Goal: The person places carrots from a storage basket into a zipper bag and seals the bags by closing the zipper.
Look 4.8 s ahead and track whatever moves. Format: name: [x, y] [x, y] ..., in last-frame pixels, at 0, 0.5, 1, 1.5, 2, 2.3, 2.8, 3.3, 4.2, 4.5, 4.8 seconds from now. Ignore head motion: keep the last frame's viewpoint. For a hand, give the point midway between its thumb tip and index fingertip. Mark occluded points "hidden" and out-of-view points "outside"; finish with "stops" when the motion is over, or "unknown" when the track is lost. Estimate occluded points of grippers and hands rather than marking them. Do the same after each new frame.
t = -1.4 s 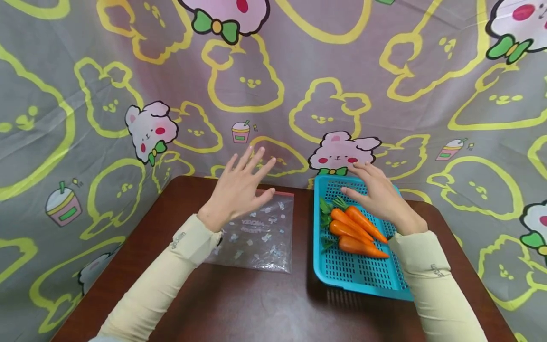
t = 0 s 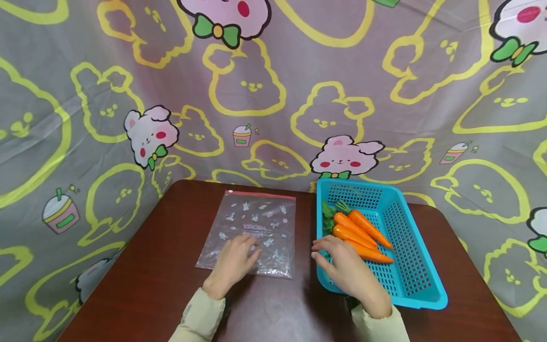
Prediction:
left hand: [258, 249] [256, 249] [259, 249] [261, 249] [255, 251] [255, 251] [254, 253] [254, 254] [255, 263] [255, 267] [256, 270]
right hand: [310, 254] [308, 256] [305, 252] [306, 249] [306, 245] stops

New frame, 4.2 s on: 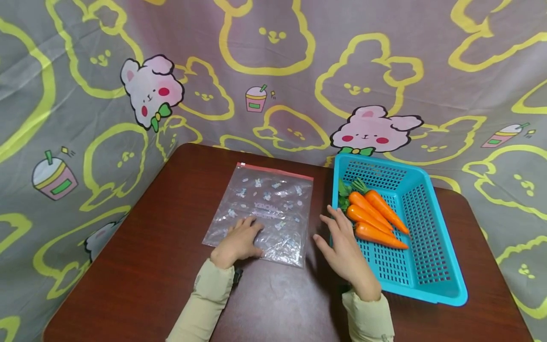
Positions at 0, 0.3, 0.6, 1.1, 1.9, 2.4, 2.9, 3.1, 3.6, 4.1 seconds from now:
left hand: [263, 241] [264, 245] [264, 248] [264, 248] [236, 222] [234, 222] [233, 224] [232, 224] [225, 221] [219, 211]

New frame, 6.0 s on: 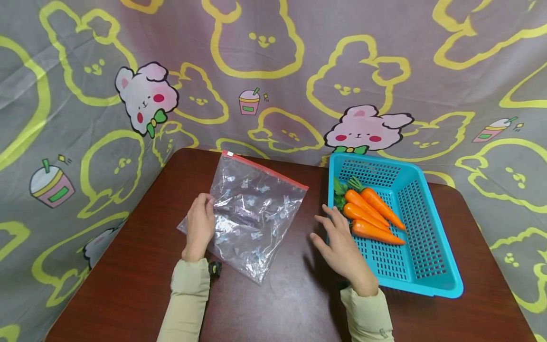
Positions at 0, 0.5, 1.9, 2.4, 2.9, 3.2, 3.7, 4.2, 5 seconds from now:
clear zipper bag with red seal: [250, 214] [248, 217] [259, 248] [261, 252] [261, 253] [262, 253] [270, 248] stops
left hand: [211, 200] [211, 199] [230, 206] [238, 203] [237, 201] [237, 200] [263, 211] [296, 230] [292, 236]
right hand: [314, 227] [313, 226] [300, 235] [294, 241] [298, 241] [298, 238] [304, 230] [307, 226] [301, 229]

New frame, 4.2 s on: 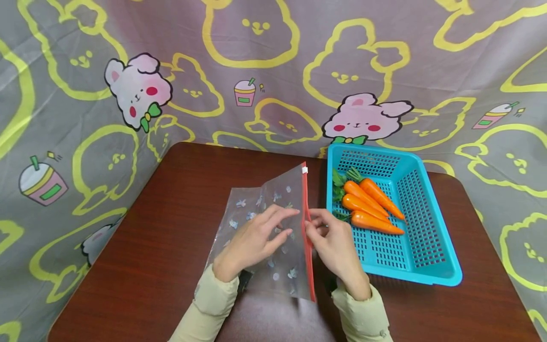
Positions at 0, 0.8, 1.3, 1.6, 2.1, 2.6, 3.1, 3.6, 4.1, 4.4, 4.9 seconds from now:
clear zipper bag with red seal: [269, 243] [269, 246] [271, 245] [271, 245] [274, 245] [274, 245] [276, 242] [280, 239] stops
left hand: [294, 224] [290, 230] [283, 233] [283, 237] [288, 243] [286, 244] [282, 239] [279, 233] [281, 244] stops
right hand: [305, 220] [300, 222] [304, 227] [304, 229] [311, 228] [306, 231] [312, 225] [318, 220] [321, 220] [323, 221] [327, 220]

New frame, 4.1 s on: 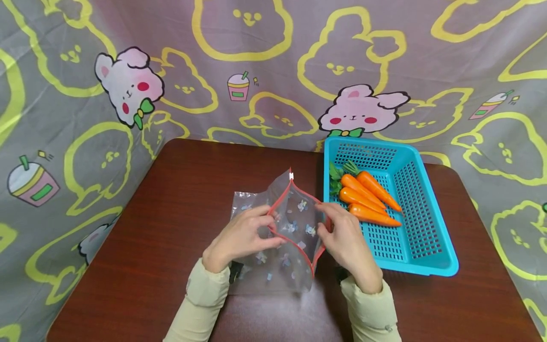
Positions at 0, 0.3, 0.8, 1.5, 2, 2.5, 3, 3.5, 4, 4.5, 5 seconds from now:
left hand: [278, 240] [277, 237] [277, 237] [277, 228] [277, 225] [278, 226] [280, 224] [281, 223] [284, 227] stops
right hand: [318, 216] [320, 216] [324, 215] [324, 217] [324, 216] [322, 214] [324, 214] [339, 214] [375, 212] [389, 212] [384, 195]

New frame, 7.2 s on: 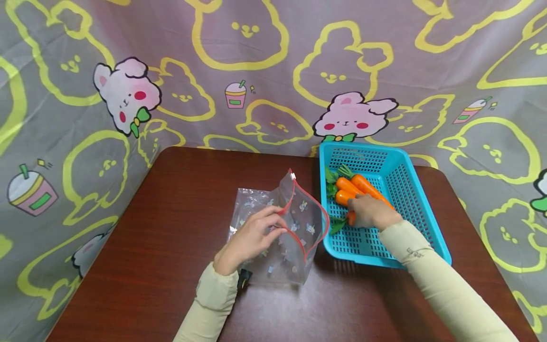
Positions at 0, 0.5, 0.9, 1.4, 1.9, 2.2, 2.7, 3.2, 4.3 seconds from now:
orange carrot with green leaves: [357, 219] [357, 220] [356, 220] [356, 221] [357, 220] [357, 220] [361, 218] [360, 215] [361, 208]
right hand: [351, 218] [350, 222] [350, 221] [351, 222] [350, 222] [349, 221] [350, 220] [351, 215] [350, 206]

